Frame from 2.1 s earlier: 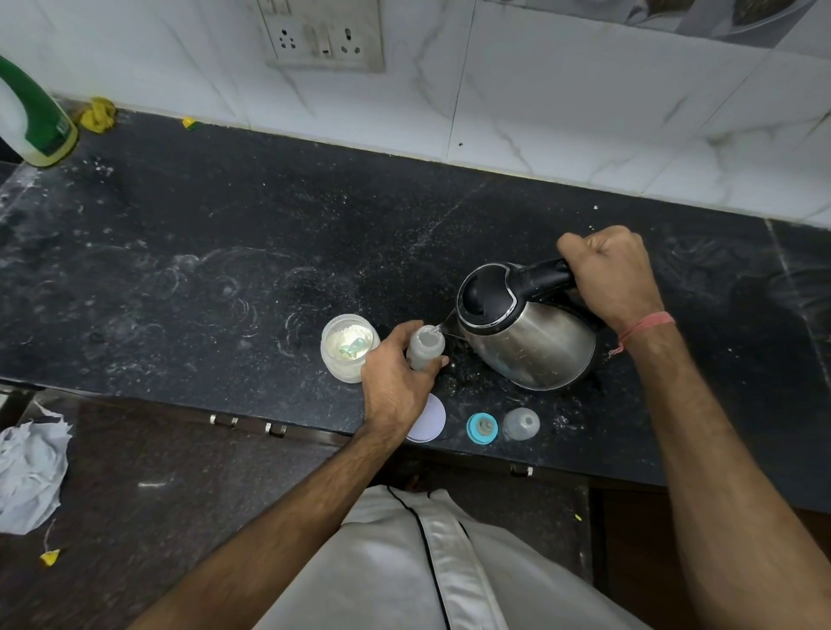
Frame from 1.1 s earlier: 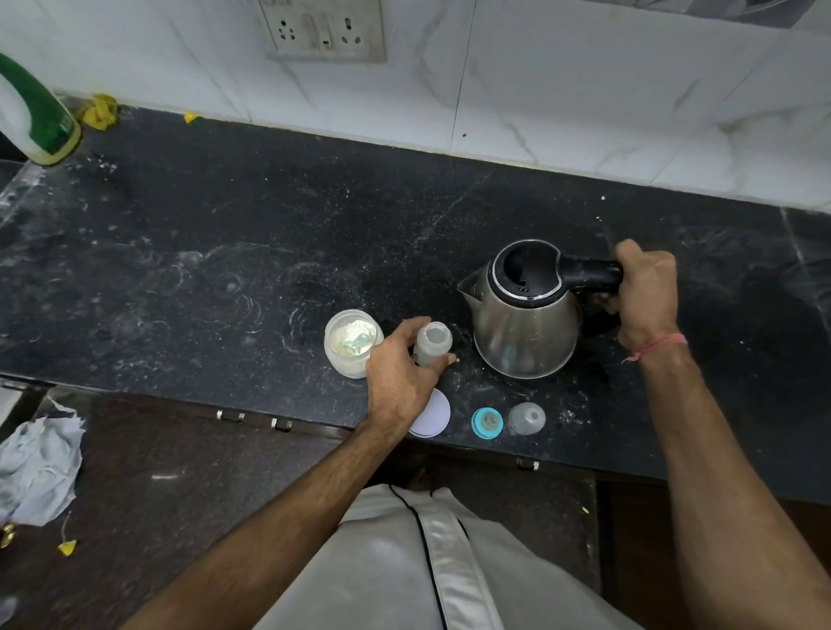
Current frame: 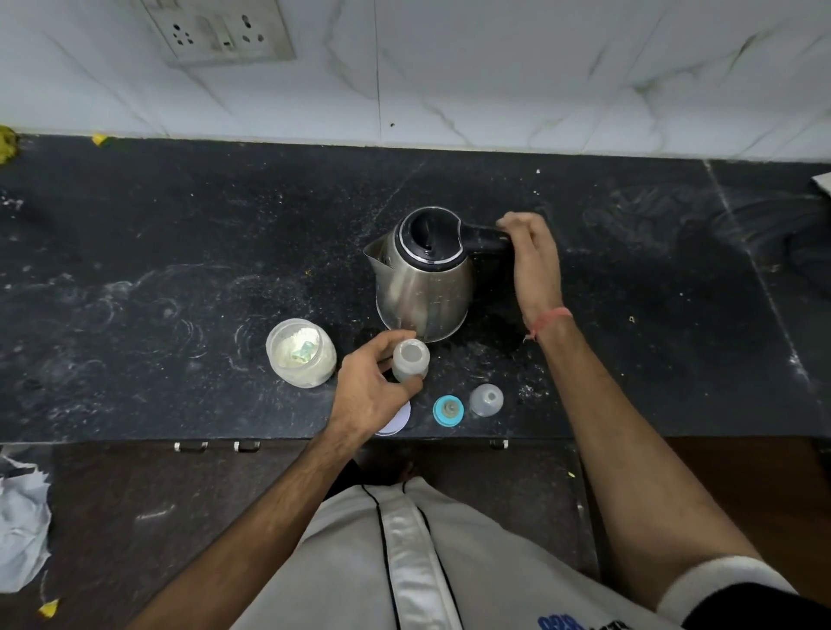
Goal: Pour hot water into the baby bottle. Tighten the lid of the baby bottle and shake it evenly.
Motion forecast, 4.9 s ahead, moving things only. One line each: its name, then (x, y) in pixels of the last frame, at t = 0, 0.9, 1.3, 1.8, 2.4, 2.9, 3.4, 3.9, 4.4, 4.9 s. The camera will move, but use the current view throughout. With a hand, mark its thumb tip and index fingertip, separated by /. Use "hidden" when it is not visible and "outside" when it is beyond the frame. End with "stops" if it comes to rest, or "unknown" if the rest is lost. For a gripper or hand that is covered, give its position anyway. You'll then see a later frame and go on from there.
blue bottle ring with nipple: (448, 410) (451, 368) (416, 358) stops
right hand: (508, 224)/(499, 235) (471, 379)/(470, 366) (414, 362)/(414, 342) (396, 376)/(408, 341) (385, 378)/(421, 347) (409, 388)/(420, 332) (399, 372)/(400, 341) (396, 371)/(412, 344) (420, 385)/(396, 336) (420, 387)/(404, 342)

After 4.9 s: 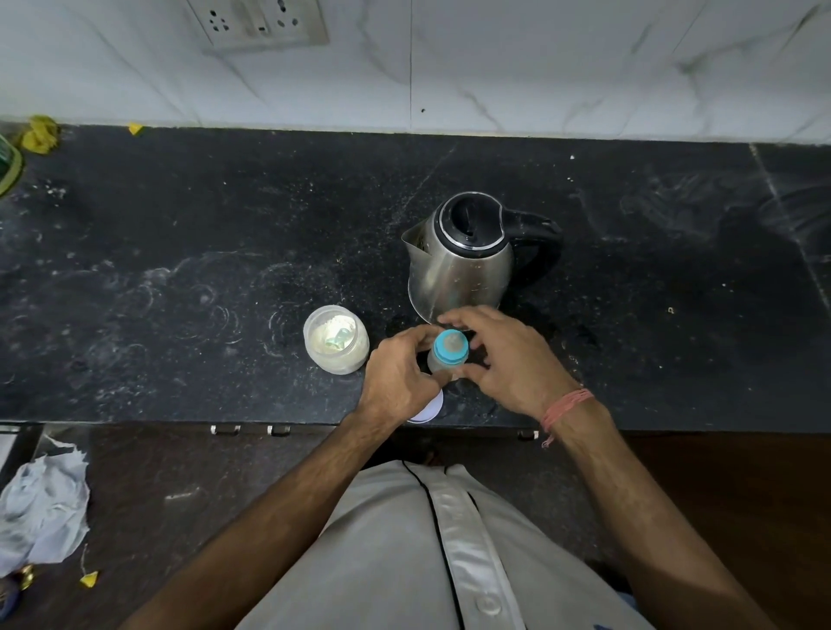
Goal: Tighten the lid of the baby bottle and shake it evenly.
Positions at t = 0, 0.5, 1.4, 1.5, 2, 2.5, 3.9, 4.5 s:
translucent baby bottle: (445, 362) (439, 363) (443, 361) (443, 361) (444, 362) (450, 362) (459, 362) (491, 330)
blue bottle ring with nipple: (452, 346) (446, 346) (451, 344) (449, 344) (450, 345) (456, 346) (460, 354) (529, 309)
clear bottle cap: (530, 386) (530, 386) (530, 386) (530, 386) (530, 386) (518, 358) (463, 345) (546, 298)
left hand: (460, 372)/(445, 333) (443, 366)/(447, 332) (447, 368)/(444, 333) (451, 371)/(445, 332) (443, 368)/(446, 335) (462, 374)/(451, 335) (404, 386)/(401, 372) (371, 389)/(284, 363)
right hand: (456, 375)/(441, 330) (432, 360)/(442, 327) (436, 366)/(437, 317) (442, 365)/(439, 306) (431, 369)/(449, 322) (509, 375)/(521, 338) (441, 359)/(462, 321) (495, 309)/(537, 279)

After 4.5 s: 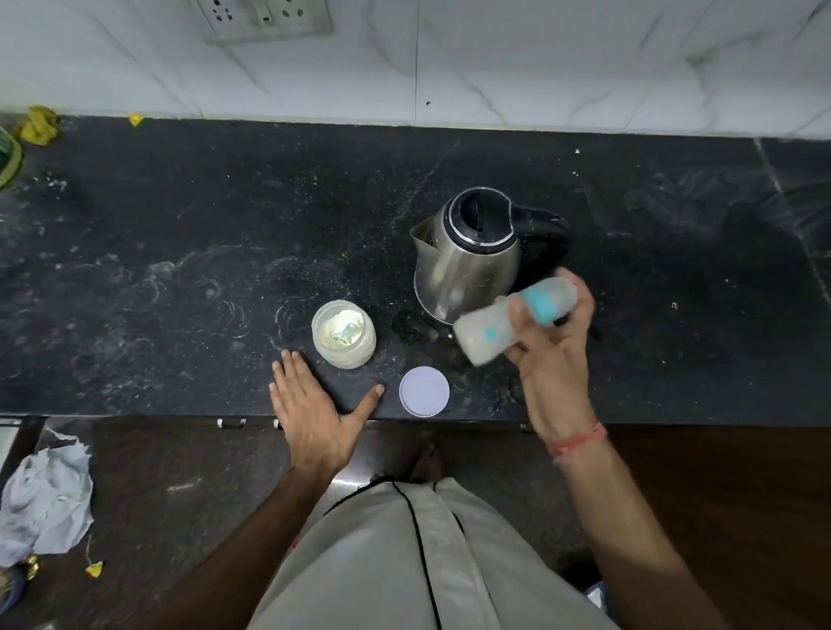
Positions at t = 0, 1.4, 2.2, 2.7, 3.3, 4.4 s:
translucent baby bottle: (500, 326) (469, 377) (475, 387) (470, 378) (477, 366) (455, 421)
blue bottle ring with nipple: (539, 305) (481, 341) (484, 346) (485, 341) (497, 326) (459, 382)
clear bottle cap: (558, 295) (488, 319) (489, 320) (493, 321) (508, 313) (462, 357)
left hand: (379, 383)/(291, 357) (389, 392)/(294, 351) (396, 413)/(298, 350) stops
right hand: (505, 305)/(546, 275) (471, 344)/(488, 300) (480, 351)/(485, 296) (476, 348)/(485, 309) (487, 344)/(489, 309) (460, 378)/(441, 359)

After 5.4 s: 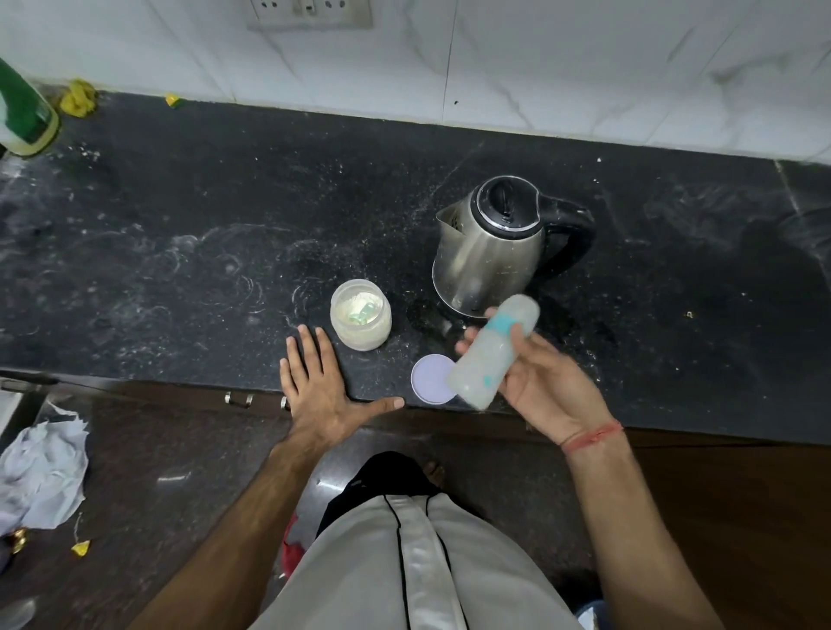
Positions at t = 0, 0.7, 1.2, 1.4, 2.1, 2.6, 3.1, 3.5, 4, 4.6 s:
translucent baby bottle: (486, 365) (493, 363) (476, 375) (525, 373) (507, 366) (514, 373) (523, 368) (506, 386) (501, 376) (479, 375)
blue bottle ring with nipple: (505, 326) (517, 327) (494, 340) (564, 346) (544, 337) (555, 347) (567, 343) (532, 352) (532, 342) (512, 347)
clear bottle cap: (519, 309) (531, 311) (505, 321) (573, 333) (559, 320) (569, 331) (578, 329) (543, 331) (546, 324) (526, 334)
right hand: (506, 323)/(481, 315) (514, 325)/(492, 313) (509, 312)/(477, 325) (562, 315)/(533, 335) (562, 308)/(538, 323) (556, 316)/(536, 337) (563, 314)/(541, 329) (550, 313)/(525, 340) (547, 311)/(523, 329) (530, 324)/(508, 333)

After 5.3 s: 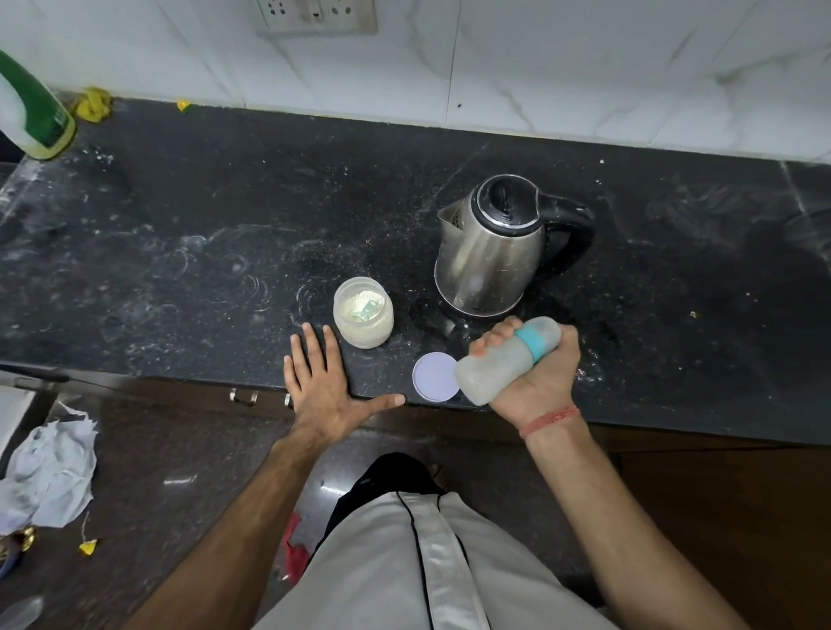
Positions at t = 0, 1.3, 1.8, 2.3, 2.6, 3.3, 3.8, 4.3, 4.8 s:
translucent baby bottle: (496, 369) (486, 369) (488, 379) (487, 383) (496, 377) (495, 369) (499, 369) (496, 392) (534, 350)
blue bottle ring with nipple: (531, 343) (519, 341) (518, 348) (513, 348) (527, 348) (525, 343) (524, 339) (514, 357) (572, 330)
clear bottle cap: (545, 331) (535, 329) (531, 334) (527, 332) (541, 334) (540, 329) (535, 325) (521, 339) (587, 320)
right hand: (550, 318)/(526, 327) (533, 315)/(509, 326) (536, 320)/(511, 335) (534, 316)/(508, 334) (534, 319)/(509, 338) (542, 315)/(517, 327) (539, 314)/(520, 327) (521, 323)/(503, 346) (575, 295)/(549, 316)

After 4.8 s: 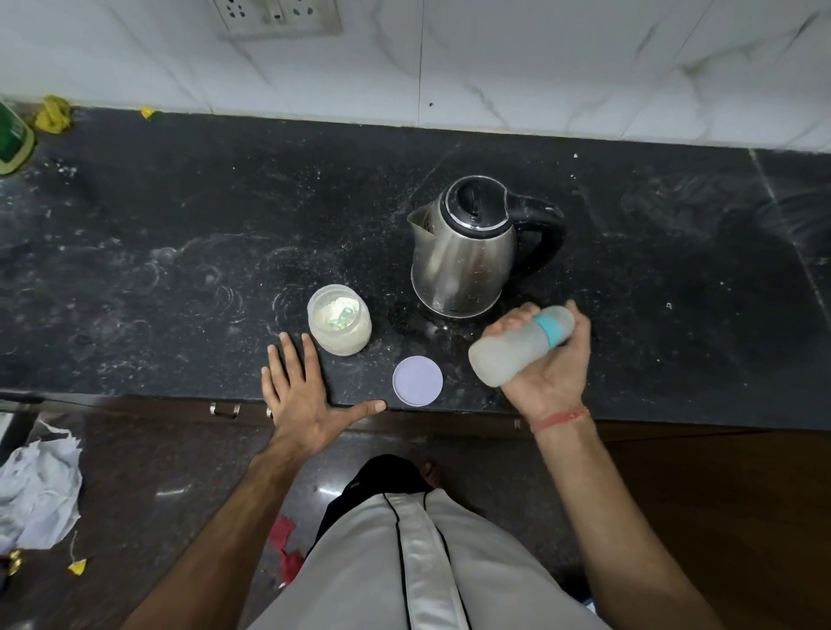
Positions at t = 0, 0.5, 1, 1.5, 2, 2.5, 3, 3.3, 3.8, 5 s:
translucent baby bottle: (510, 352) (491, 382) (496, 362) (484, 382) (499, 367) (502, 369) (495, 381) (501, 382) (492, 395) (531, 357)
blue bottle ring with nipple: (547, 330) (517, 350) (534, 340) (513, 353) (539, 349) (545, 354) (534, 358) (541, 362) (520, 364) (575, 350)
clear bottle cap: (561, 320) (529, 335) (550, 330) (527, 339) (556, 341) (560, 345) (548, 346) (555, 351) (533, 348) (593, 347)
right hand: (549, 296)/(523, 318) (524, 316)/(508, 339) (542, 311)/(521, 328) (523, 320)/(505, 340) (547, 324)/(530, 335) (545, 327)/(529, 338) (537, 330)/(522, 346) (540, 333)/(525, 349) (533, 330)/(514, 350) (587, 330)/(564, 331)

